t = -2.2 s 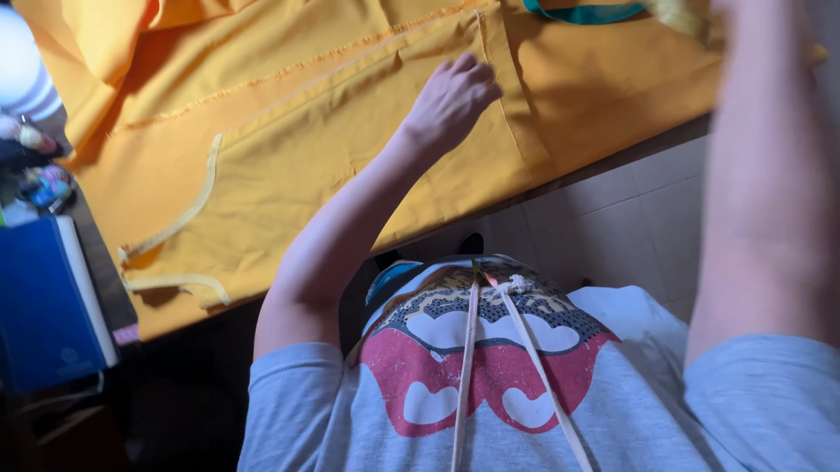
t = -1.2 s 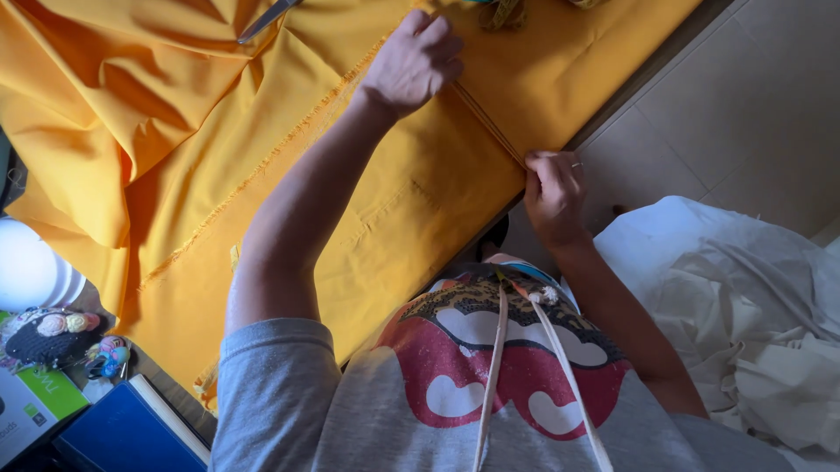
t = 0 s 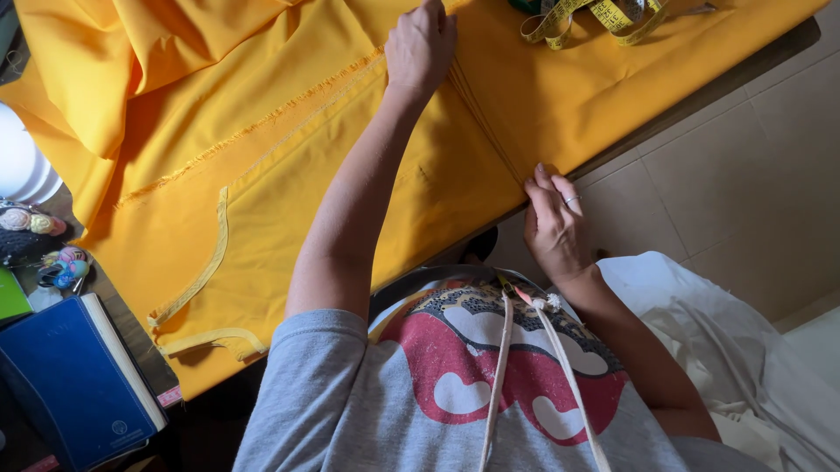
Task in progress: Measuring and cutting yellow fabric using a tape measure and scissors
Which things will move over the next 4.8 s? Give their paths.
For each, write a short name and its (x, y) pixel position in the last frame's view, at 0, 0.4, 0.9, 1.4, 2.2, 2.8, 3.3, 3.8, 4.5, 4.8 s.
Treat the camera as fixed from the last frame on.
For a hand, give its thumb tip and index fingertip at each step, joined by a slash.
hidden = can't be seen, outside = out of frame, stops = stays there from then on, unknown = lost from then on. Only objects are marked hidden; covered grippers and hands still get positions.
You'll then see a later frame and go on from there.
folded yellow sleeveless garment: (328, 210) (335, 210) (344, 207) (343, 198) (333, 196) (342, 195) (347, 163) (352, 160) (341, 173) (350, 167)
left hand: (450, 18)/(438, 26) (435, 22)/(433, 35) (505, 92)/(473, 44) (508, 88)/(471, 32) (505, 97)/(472, 30) (485, 207)/(481, 161) (484, 215)/(459, 170) (255, 299)/(209, 331) (233, 340)/(225, 353) (237, 283)/(196, 302)
right hand: (538, 194)/(527, 184) (555, 172)/(560, 156) (542, 177)/(544, 165) (539, 179)/(541, 167) (500, 90)/(500, 86) (432, 16)/(428, 14) (431, 9)/(427, 5) (439, 8)/(432, 4) (433, 7)/outside (421, 22)/(419, 17)

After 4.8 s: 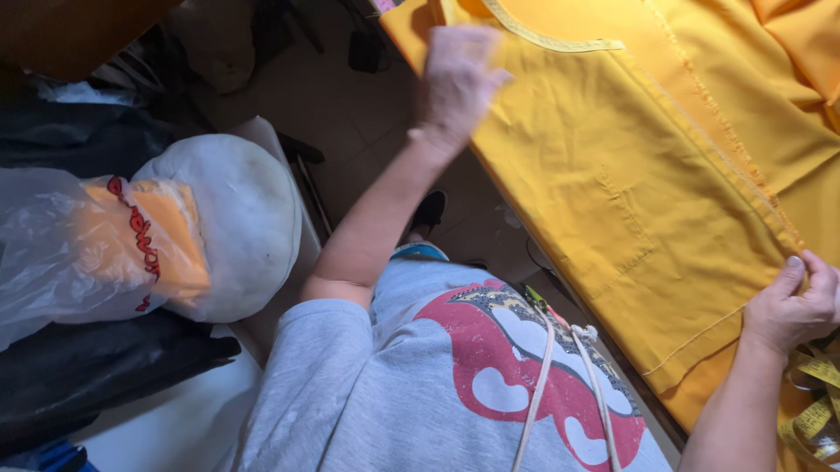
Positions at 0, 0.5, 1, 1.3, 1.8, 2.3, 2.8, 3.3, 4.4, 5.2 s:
folded yellow sleeveless garment: (630, 190) (609, 181) (619, 193) (611, 187) (617, 194) (620, 198) (619, 186) (619, 188) (607, 190) (611, 187)
left hand: (514, 85)/(502, 46) (579, 113)/(604, 57) (601, 66)/(598, 42) (595, 52)/(601, 45) (593, 53)/(588, 49) (592, 55)/(585, 46) (589, 51)/(583, 48) (582, 50)/(581, 50) (577, 57)/(576, 51) (576, 59)/(586, 55)
right hand: (801, 257)/(802, 254) (675, 173)/(692, 146) (561, 99)/(601, 68) (562, 98)/(600, 64) (563, 109)/(601, 76) (563, 109)/(599, 74) (588, 85)/(604, 55) (587, 80)/(597, 58) (586, 72)/(618, 63) (593, 67)/(589, 72)

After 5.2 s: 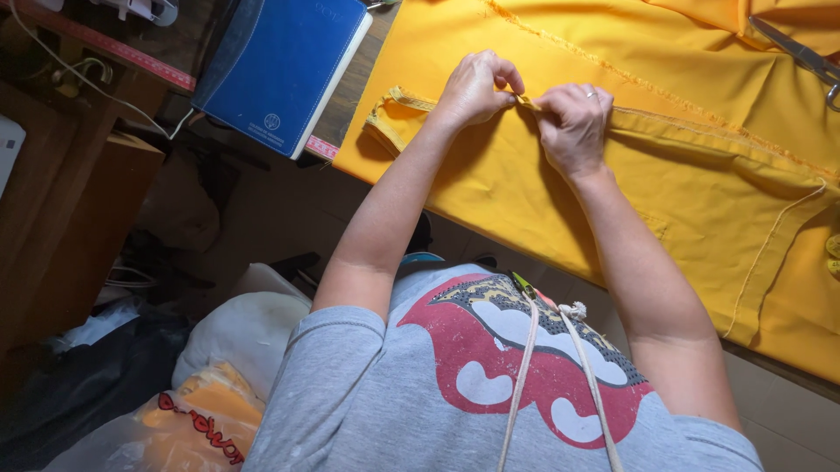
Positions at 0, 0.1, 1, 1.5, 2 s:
left hand: (514, 99)/(520, 91) (516, 100)/(521, 93) (523, 119)/(526, 118) (532, 129)/(528, 126) (545, 139)/(553, 119)
right hand: (535, 103)/(534, 109) (533, 110)/(530, 110) (619, 134)/(615, 130) (654, 153)/(640, 158) (721, 164)/(705, 168)

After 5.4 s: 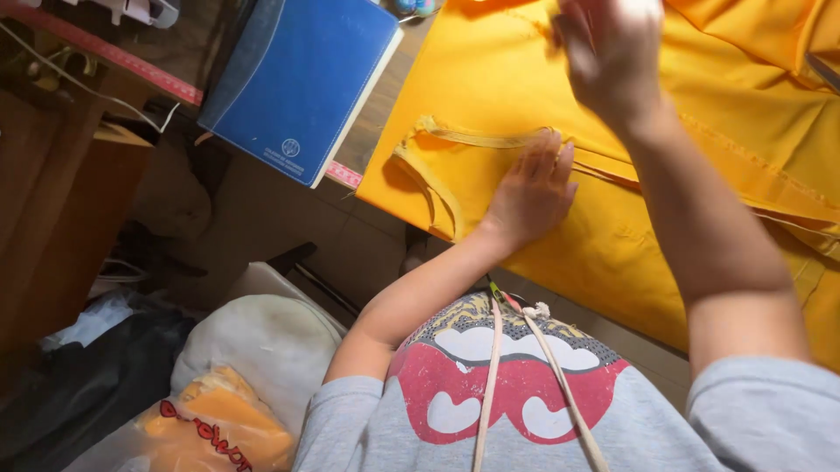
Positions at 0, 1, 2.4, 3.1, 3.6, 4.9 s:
left hand: (572, 181)/(570, 143) (576, 186)/(575, 149) (580, 193)/(581, 149) (581, 194)/(580, 149) (581, 189)/(576, 157) (558, 149)/(559, 136)

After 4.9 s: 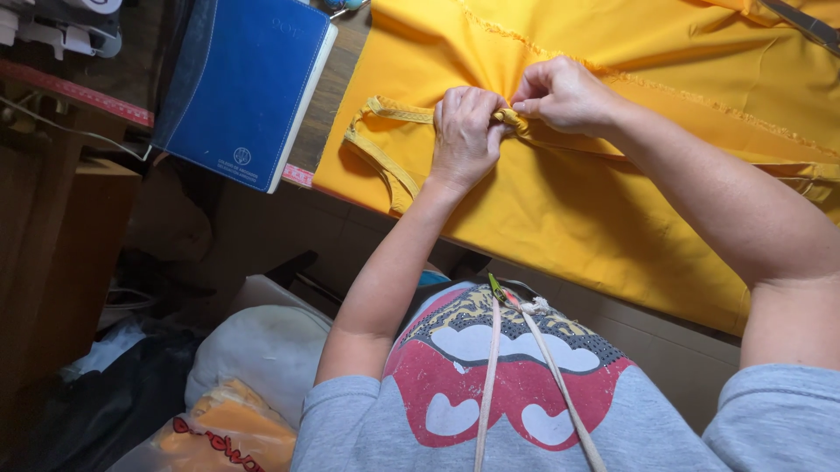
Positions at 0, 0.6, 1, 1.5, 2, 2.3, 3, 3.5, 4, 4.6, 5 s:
left hand: (502, 128)/(499, 115) (503, 137)/(518, 118) (549, 163)/(544, 127) (573, 177)/(573, 138) (586, 159)/(586, 104) (475, 81)/(450, 30) (382, 25)/(372, 21) (648, 220)/(665, 152) (665, 216)/(693, 166) (697, 229)/(716, 161) (688, 191)/(686, 167)
right hand: (518, 110)/(520, 110) (543, 161)/(541, 116) (619, 194)/(654, 139) (725, 193)/(752, 161) (731, 200)/(768, 165) (735, 201)/(770, 165) (731, 207)/(765, 167) (731, 203)/(760, 161) (716, 206)/(753, 165) (743, 146)/(762, 124) outside

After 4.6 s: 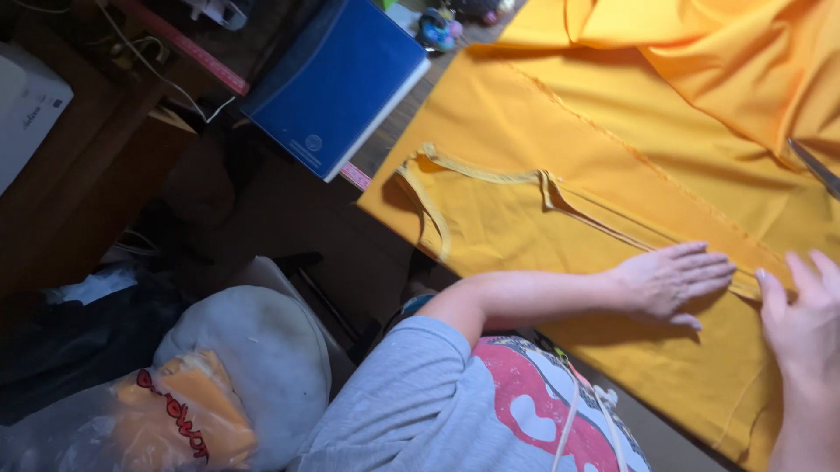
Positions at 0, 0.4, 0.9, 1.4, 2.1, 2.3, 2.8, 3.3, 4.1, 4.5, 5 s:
sewing pin: hidden hidden hidden outside (837, 324) outside (811, 294) (796, 284) hidden hidden hidden
left hand: (701, 332)/(732, 274) (702, 293)/(704, 272) (664, 238)/(671, 214) (682, 257)/(703, 230) (766, 338)/(803, 304) (776, 335)/(802, 307) (761, 338)/(789, 308) (764, 340)/(793, 301) (775, 329)/(790, 307) (767, 332)/(788, 294) (770, 322)/(788, 281)
right hand: (759, 268)/(781, 254) (504, 4)/outside outside outside outside outside (820, 287)/(829, 294) (798, 278)/(816, 283) (782, 266)/(790, 262) (767, 257)/(774, 247) unknown

